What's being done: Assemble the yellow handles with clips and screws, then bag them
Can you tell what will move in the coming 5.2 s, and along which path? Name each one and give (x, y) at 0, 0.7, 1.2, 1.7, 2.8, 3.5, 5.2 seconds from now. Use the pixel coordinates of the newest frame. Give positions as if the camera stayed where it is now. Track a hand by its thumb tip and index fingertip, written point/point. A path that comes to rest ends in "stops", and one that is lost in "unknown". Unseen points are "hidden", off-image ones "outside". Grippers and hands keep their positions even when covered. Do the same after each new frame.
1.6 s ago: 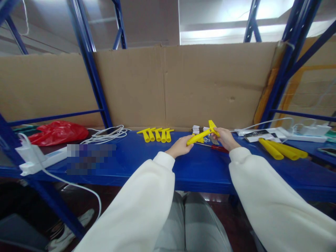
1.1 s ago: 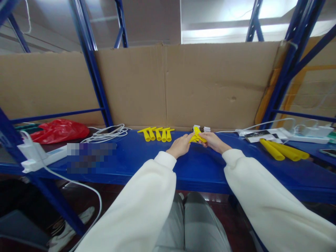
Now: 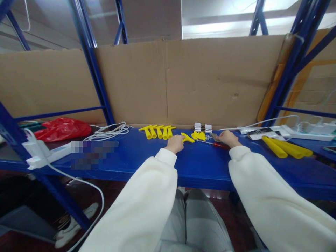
metal scraper blade: (216, 137) (216, 137) (216, 136) (193, 130) (195, 135) (195, 136) (195, 139)
left hand: (182, 143)/(185, 138) (183, 143)/(187, 138) (185, 142)/(189, 137) (186, 141)/(190, 131) (186, 143)/(193, 136) (186, 142)/(194, 137) (184, 142)/(192, 139)
right hand: (215, 138)/(219, 139) (215, 140)/(218, 139) (210, 135)/(215, 137) (192, 135)/(197, 136) (197, 141)/(198, 143) (193, 141)/(199, 143) (199, 137)/(198, 138)

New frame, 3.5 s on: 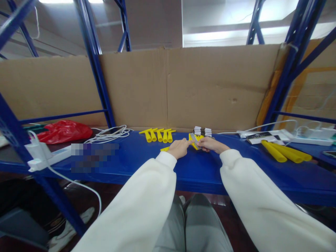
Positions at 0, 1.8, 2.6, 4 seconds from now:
yellow plastic clip plate: hidden (200, 139) (200, 128) (204, 133)
right hand: (193, 144)/(199, 147) (198, 141)/(198, 142) (207, 127)/(205, 127) (206, 129)/(204, 126)

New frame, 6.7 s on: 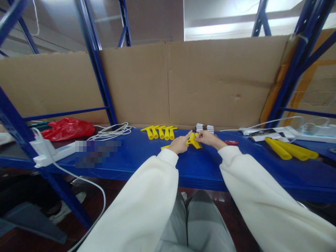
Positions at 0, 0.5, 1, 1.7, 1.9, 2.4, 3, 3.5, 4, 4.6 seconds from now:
yellow T-shaped scraper handle: (186, 143) (187, 143) (188, 141) (181, 134) (182, 139) (183, 146) stops
yellow plastic clip plate: (195, 140) (196, 141) (197, 138) (183, 119) (184, 124) (188, 134) stops
small metal screw: hidden hidden hidden hidden hidden (203, 131) (195, 133) (195, 133) (197, 133) hidden
left hand: (187, 145)/(191, 131) (189, 144)/(194, 138) (190, 142)/(195, 136) (187, 126)/(184, 117) (186, 131)/(185, 125) (187, 139)/(189, 135) (190, 139)/(191, 134) (190, 138)/(190, 132) (190, 138)/(192, 133) (189, 138)/(189, 134)
right hand: (195, 140)/(198, 139) (210, 132)/(207, 132) (213, 138)/(210, 139) (211, 139)/(210, 140) (211, 139)/(210, 140) (202, 132)/(202, 134) (194, 133)/(196, 134) (193, 134)/(196, 134) (194, 136)/(195, 135) (197, 136)/(196, 134)

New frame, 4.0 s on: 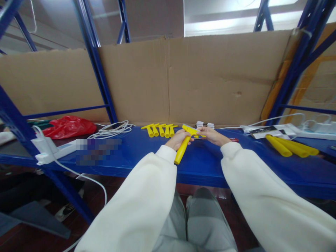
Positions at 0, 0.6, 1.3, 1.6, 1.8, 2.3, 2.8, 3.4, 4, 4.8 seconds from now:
yellow T-shaped scraper handle: (185, 143) (184, 143) (180, 145) (180, 145) (180, 144) (180, 145) (180, 145) (178, 145) (176, 144) (174, 144)
yellow plastic clip plate: (190, 131) (189, 131) (181, 133) (181, 133) (181, 133) (181, 133) (182, 134) (181, 133) (178, 132) (178, 132)
red-handled screwdriver: (225, 140) (225, 140) (219, 140) (218, 140) (217, 138) (216, 139) (216, 139) (213, 137) (211, 138) (210, 138)
left hand: (190, 136)/(192, 131) (189, 135)/(190, 131) (186, 137)/(184, 133) (185, 138)/(183, 132) (184, 138)/(182, 132) (184, 138)/(183, 132) (183, 138)/(184, 133) (182, 137)/(182, 133) (180, 137)/(181, 133) (179, 141)/(180, 134)
right hand: (194, 133)/(195, 132) (197, 134)/(197, 132) (217, 145)/(220, 144) (216, 145)/(220, 143) (215, 143)/(219, 140) (214, 143)/(217, 140) (214, 144)/(218, 141) (210, 142)/(214, 141) (209, 143)/(213, 138) (207, 141)/(213, 142)

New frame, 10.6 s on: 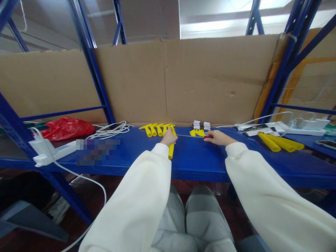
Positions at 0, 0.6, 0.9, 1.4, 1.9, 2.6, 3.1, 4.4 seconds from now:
yellow T-shaped scraper handle: (172, 143) (172, 143) (172, 142) (172, 142) (172, 142) (172, 143) hidden (171, 134)
yellow plastic clip plate: (174, 132) (174, 132) (173, 131) (174, 131) (174, 131) (174, 131) hidden (176, 117)
red-handled screwdriver: (204, 137) (204, 137) (204, 137) (204, 136) (204, 136) (205, 137) (210, 139) (213, 137)
right hand: (203, 139)/(206, 140) (204, 140)/(205, 140) (203, 139)/(204, 140) (205, 137)/(205, 137) (204, 139)/(204, 137) (206, 141)/(205, 141) (209, 141)/(210, 140) (215, 137)/(213, 137)

